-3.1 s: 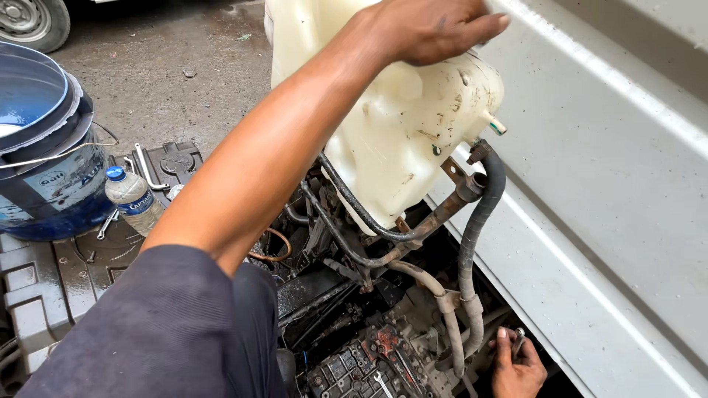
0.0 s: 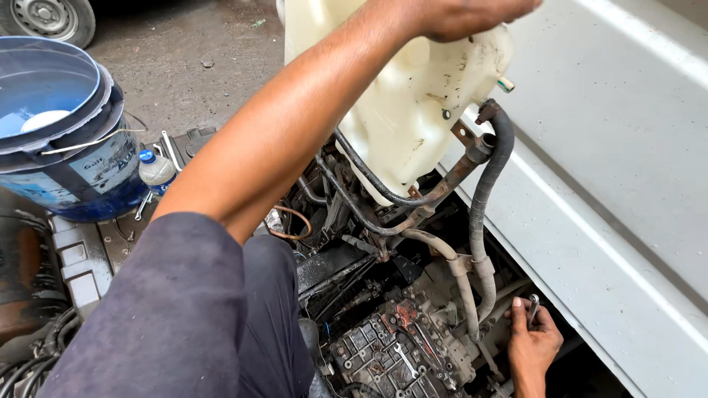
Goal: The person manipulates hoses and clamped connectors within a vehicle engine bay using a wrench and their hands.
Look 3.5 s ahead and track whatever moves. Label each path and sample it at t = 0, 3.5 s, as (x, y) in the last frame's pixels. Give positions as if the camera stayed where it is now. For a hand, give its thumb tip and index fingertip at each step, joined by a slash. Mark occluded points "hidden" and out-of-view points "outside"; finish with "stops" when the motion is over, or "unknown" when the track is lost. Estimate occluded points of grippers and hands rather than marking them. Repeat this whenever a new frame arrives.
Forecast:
long silver ring wrench: (533, 310) (546, 229)
dark rubber hose with clamp: (480, 201) (523, 189)
left hand: (524, 6)/(498, 15) (600, 15)/(564, 49)
right hand: (516, 300)/(516, 301) (507, 206)/(522, 211)

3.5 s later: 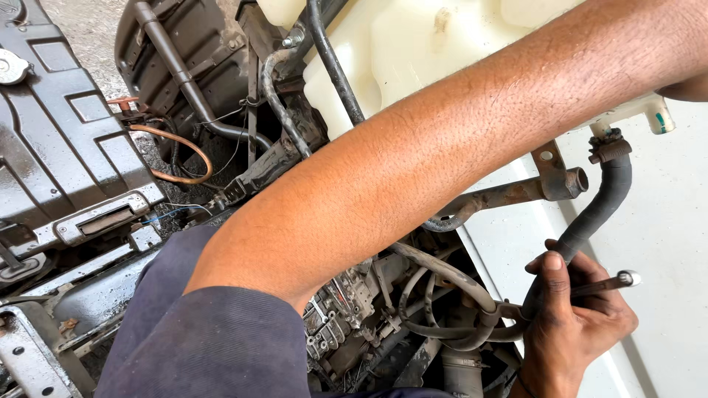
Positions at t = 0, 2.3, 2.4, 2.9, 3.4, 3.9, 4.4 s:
long silver ring wrench: (592, 287) (528, 311) (504, 322) (486, 329) (487, 287) (590, 366) (700, 202)
dusty curved hose with clamp and bracket: (470, 290) (513, 243) (466, 248) (420, 253) (545, 216) (534, 242) (556, 227)
dark rubber hose with clamp: (575, 235) outside stops
right hand: (550, 249)/(553, 250) (502, 294)/(522, 289) (472, 293)/(505, 299) (449, 299)/(479, 297) (495, 259)/(511, 274) (615, 303)/(629, 288) (675, 181)/(663, 159)

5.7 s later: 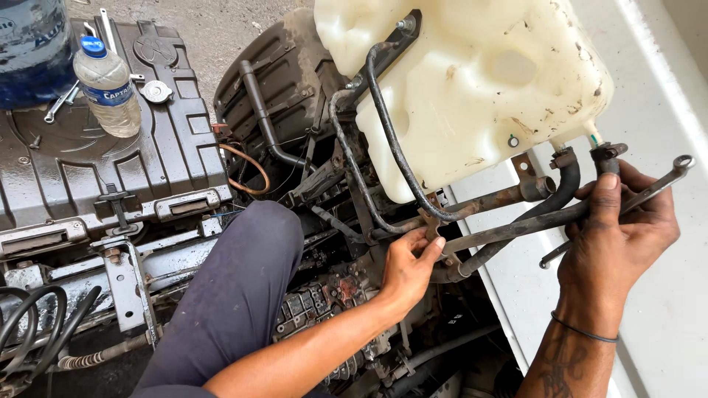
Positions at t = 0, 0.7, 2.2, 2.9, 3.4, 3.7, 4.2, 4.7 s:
long silver ring wrench: (625, 207) (628, 205) (492, 281) (435, 309) (437, 308) (434, 308) (468, 308) (450, 276)
dusty curved hose with clamp and bracket: (520, 228) (526, 221) (530, 215) (542, 228) (556, 239) (558, 241) (559, 240) (544, 233)
left hand: (438, 241)/(433, 232) (428, 220)/(428, 218) (433, 220)/(433, 225) (445, 242)/(439, 239) (449, 234)/(444, 237) (451, 235)/(445, 214) (450, 234)/(441, 196) (448, 232)/(443, 196)
right hand: (607, 175)/(612, 169) (608, 171)/(611, 166) (479, 271)/(476, 262) (426, 305)/(426, 300) (427, 304)/(425, 300) (422, 304)/(420, 300) (452, 294)/(461, 284) (449, 256)/(463, 248)

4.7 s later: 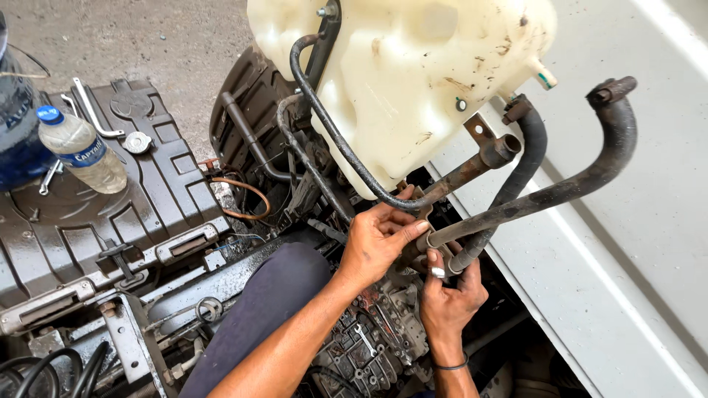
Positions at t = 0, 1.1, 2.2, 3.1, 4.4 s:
long silver ring wrench: (438, 272) (465, 283) (486, 308) (468, 290) (483, 335)
dusty curved hose with clamp and bracket: (531, 203) (511, 187) (602, 241) (587, 254) (513, 197)
dark rubber hose with clamp: (512, 186) (510, 204) (531, 196) (531, 190) (505, 218)
left hand: (423, 225)/(413, 186) (416, 241)/(416, 219) (446, 266)/(445, 220) (440, 266)/(437, 219) (440, 278)/(428, 233)
right hand: (432, 250)/(448, 238) (446, 258)/(454, 250) (476, 269)/(484, 263) (464, 261)/(476, 258) (457, 293)/(468, 280)

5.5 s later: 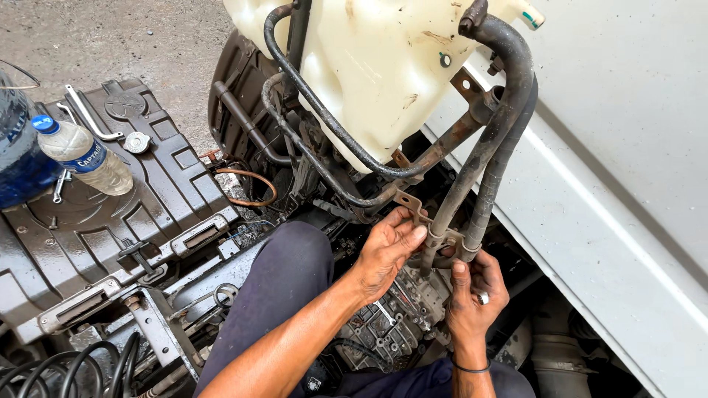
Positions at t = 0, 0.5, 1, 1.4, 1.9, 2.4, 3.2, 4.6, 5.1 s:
long silver ring wrench: (481, 296) (473, 294) (480, 292) (481, 290) (463, 292) (432, 321) (429, 317) (167, 223) (163, 196)
dusty curved hose with clamp and bracket: (482, 153) (453, 147) (436, 149) (428, 147) (446, 155) (408, 160) (443, 208) stops
dark rubber hose with clamp: (494, 171) (493, 159) (490, 166) (487, 162) (486, 168) (490, 153) stops
left hand: (417, 229)/(422, 214) (437, 251)/(421, 207) (451, 260)/(440, 227) (451, 266)/(446, 222) (445, 275)/(439, 211) (433, 269)/(431, 233) (417, 251)/(406, 206) (163, 231)/(173, 236) (163, 214)/(150, 208)
right hand: (455, 260)/(462, 246) (456, 262)/(452, 248) (473, 267)/(457, 258) (472, 265)/(454, 260) (459, 266)/(445, 259) (442, 298)/(450, 272) (427, 295)/(418, 277) unknown

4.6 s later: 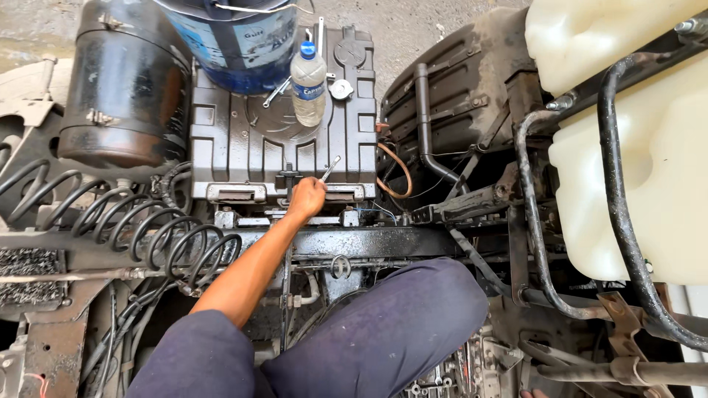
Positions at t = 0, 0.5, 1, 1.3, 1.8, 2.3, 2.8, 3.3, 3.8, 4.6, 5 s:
long silver ring wrench: (326, 174) (331, 146) (325, 149) stops
dusty curved hose with clamp and bracket: (631, 373) (631, 373) (631, 373) (631, 373) (679, 316) (707, 266) outside outside outside (656, 292) (694, 308)
left hand: (320, 178)/(323, 186) (323, 160)/(316, 149) (323, 150)/(307, 132) (435, 238)/(441, 233) outside outside outside outside outside outside outside/(688, 393)

